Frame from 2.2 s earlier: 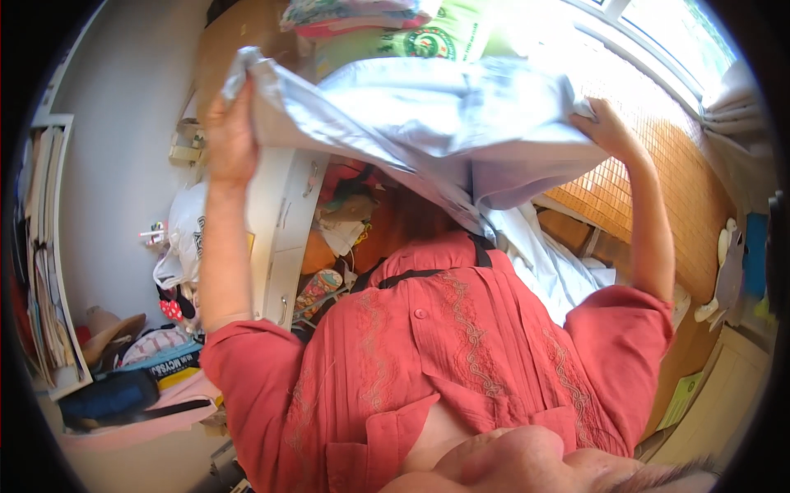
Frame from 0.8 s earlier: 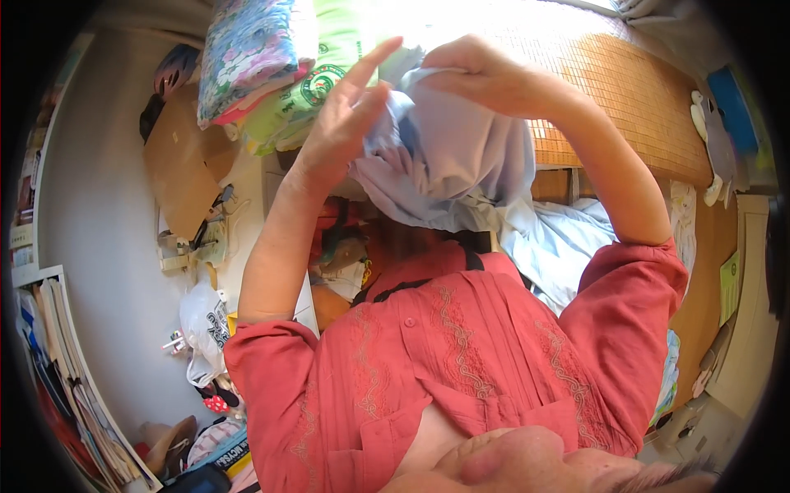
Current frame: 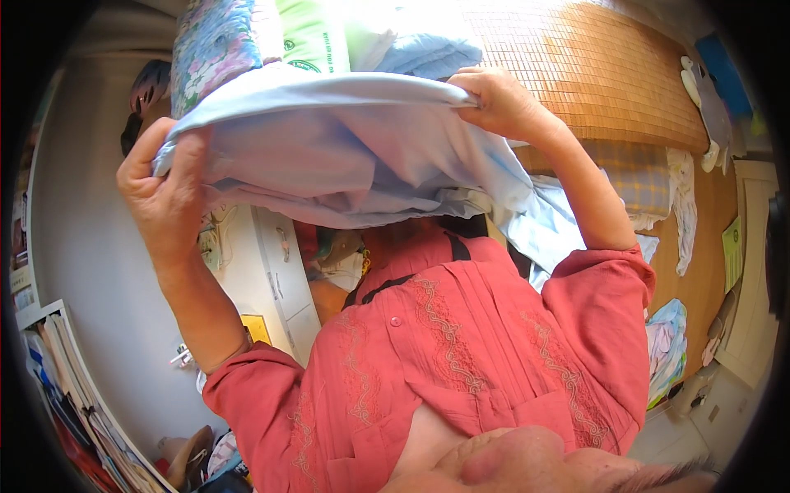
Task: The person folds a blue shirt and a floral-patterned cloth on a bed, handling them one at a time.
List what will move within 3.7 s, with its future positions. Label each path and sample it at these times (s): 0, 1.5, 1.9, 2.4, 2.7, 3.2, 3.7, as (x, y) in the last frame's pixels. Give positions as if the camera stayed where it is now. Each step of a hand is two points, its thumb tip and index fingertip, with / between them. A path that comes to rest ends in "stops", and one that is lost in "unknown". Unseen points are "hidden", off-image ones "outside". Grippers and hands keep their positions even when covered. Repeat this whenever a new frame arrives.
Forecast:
light blue cloth: (395, 154) (443, 229) (525, 278) (560, 294) (666, 311) (570, 293) (604, 355)
left hand: (198, 130)/(198, 134) (136, 216)/(146, 217) (171, 171)/(180, 178) (293, 130)/(304, 114) (506, 10)/(493, 3) (428, 178)/(430, 166) (520, 349)/(540, 337)
right hand: (459, 107)/(458, 100) (665, 178)/(660, 163) (526, 306)/(528, 284) (566, 280)/(563, 266) (738, 365)/(745, 350) (508, 376)/(512, 363) (528, 386)/(550, 369)

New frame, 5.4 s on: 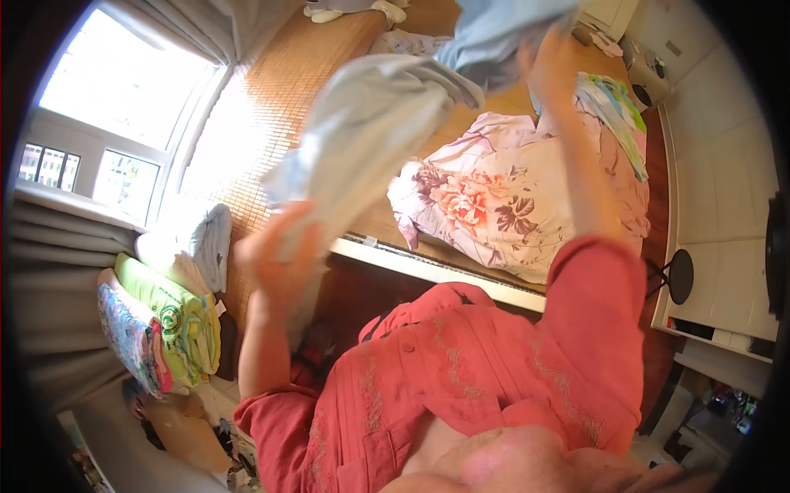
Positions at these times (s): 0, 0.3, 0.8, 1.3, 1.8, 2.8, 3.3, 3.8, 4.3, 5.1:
light blue cloth: (413, 92) (483, 132) (509, 149) (527, 224) (491, 204) (520, 195) (534, 195) (499, 207) (505, 223) (470, 187)
left hand: (298, 229)/(292, 210) (451, 263)/(456, 254) (472, 287)/(481, 274) (322, 228)/(318, 232) (310, 316)/(314, 290) (396, 255)/(392, 244) (375, 155)/(388, 155) (381, 294)/(384, 283) (351, 228)/(362, 216) (299, 200)/(278, 180)
right hand: (517, 47)/(530, 28) (450, 258)/(454, 216) (462, 280)/(454, 258) (656, 260)/(662, 247) (642, 334)/(642, 322) (627, 265)/(622, 262) (670, 262)/(670, 248) (607, 308)/(604, 300) (617, 326)/(614, 318) (507, 232)/(494, 226)

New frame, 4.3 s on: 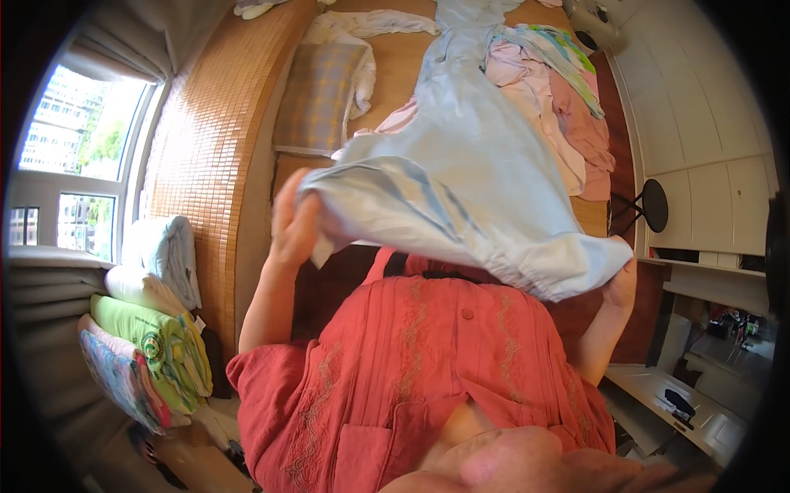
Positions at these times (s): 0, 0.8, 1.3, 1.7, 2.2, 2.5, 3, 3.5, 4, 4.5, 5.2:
light blue cloth: (469, 160) (426, 135) (428, 126) (427, 131) (428, 136) (422, 144) (410, 147) (467, 174) (460, 170) (465, 134) (445, 139)
left hand: (310, 196)/(319, 181) (253, 187)/(229, 172) (396, 205)/(399, 167) (367, 232)/(368, 223) (307, 276)/(290, 276) (296, 326)/(271, 344) (158, 402)/(154, 399) (84, 351)/(90, 345) (129, 265)/(122, 254) (373, 242)/(369, 192) (381, 269)/(360, 265)
right hand: (607, 250)/(602, 243) (473, 170)/(458, 168) (414, 199)/(411, 193) (381, 252)/(381, 227) (397, 204)/(389, 188) (435, 160)/(431, 143) (468, 105)/(460, 91) (515, 174)/(511, 170) (486, 212)/(481, 214) (423, 216)/(412, 211) (410, 213)/(398, 203)

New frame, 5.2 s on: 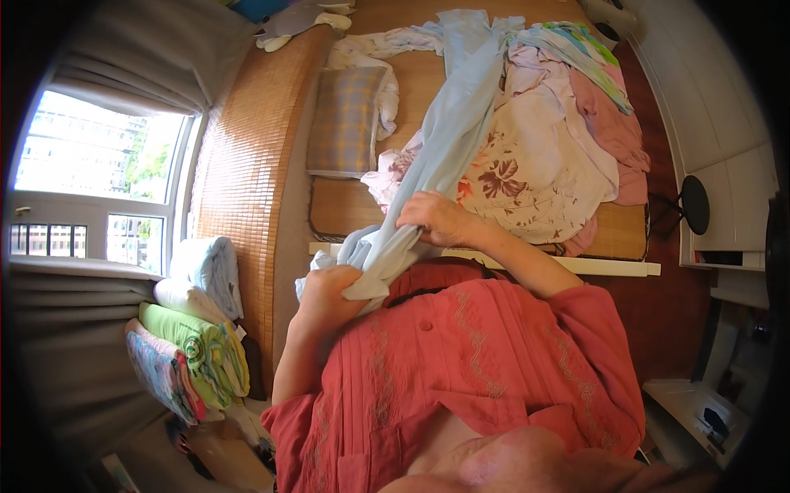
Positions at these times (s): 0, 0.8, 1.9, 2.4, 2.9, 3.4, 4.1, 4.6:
light blue cloth: (438, 160) (413, 167) (450, 204) (441, 200) (356, 44) (491, 123) (419, 214) (422, 186)
left hand: (376, 289)/(358, 285) (296, 300)/(289, 277) (241, 263)/(235, 248) (227, 286)/(221, 274) (128, 133)/(114, 131) (203, 180)/(194, 160) (162, 248)/(154, 230) (186, 206)/(179, 191)
right hand: (415, 234)/(402, 225) (523, 47)/(521, 37) (502, 267)/(504, 260) (514, 221)/(509, 218) unknown

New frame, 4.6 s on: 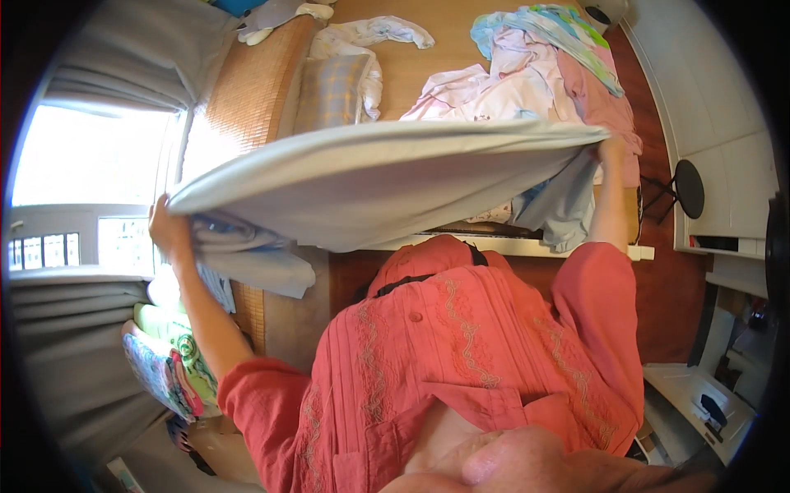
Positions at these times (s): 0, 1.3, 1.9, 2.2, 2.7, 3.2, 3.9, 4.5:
light blue cloth: (401, 173) (413, 162) (302, 170) (270, 166) (294, 178) (292, 165) (422, 160) (426, 167)
left hand: (170, 206)/(162, 191) (175, 244)/(173, 241) (99, 236)/(95, 224) (91, 224)/(88, 213) (177, 208)/(177, 187) (121, 168)/(114, 165) (197, 186)/(194, 191) (275, 202)/(265, 194)
right hand: (610, 125)/(612, 123) (554, 202)/(558, 193) (320, 222)/(332, 191) (337, 164)/(341, 158) (442, 99)/(444, 110) (406, 160)/(392, 138) (493, 226)/(487, 227) (477, 231)/(473, 232)

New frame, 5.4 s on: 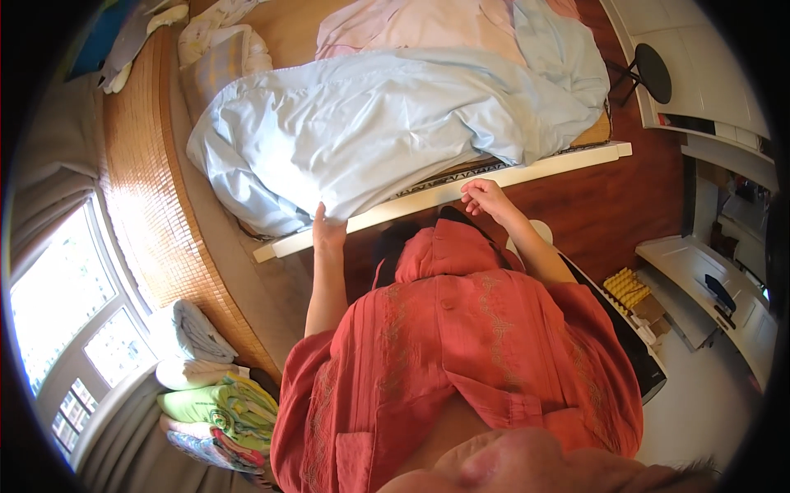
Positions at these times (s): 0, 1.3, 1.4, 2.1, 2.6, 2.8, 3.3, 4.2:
light blue cloth: (401, 123) (414, 127) (412, 130) (389, 133) (386, 144) (385, 153) (382, 179) (451, 165)
left hand: (318, 202)/(323, 199) (260, 242)/(260, 240) (260, 244)/(260, 242) (282, 252)/(281, 249) (285, 249)/(285, 248) (293, 245)/(293, 251) (395, 163)/(396, 148) (446, 132)/(447, 111)
right hand: (469, 188)/(463, 192) (478, 110)/(479, 97) (475, 108)/(475, 94) (462, 65)/(463, 65) (530, 133)/(531, 133) (538, 154)/(540, 152) (537, 186)/(538, 182) (521, 177)/(522, 176)

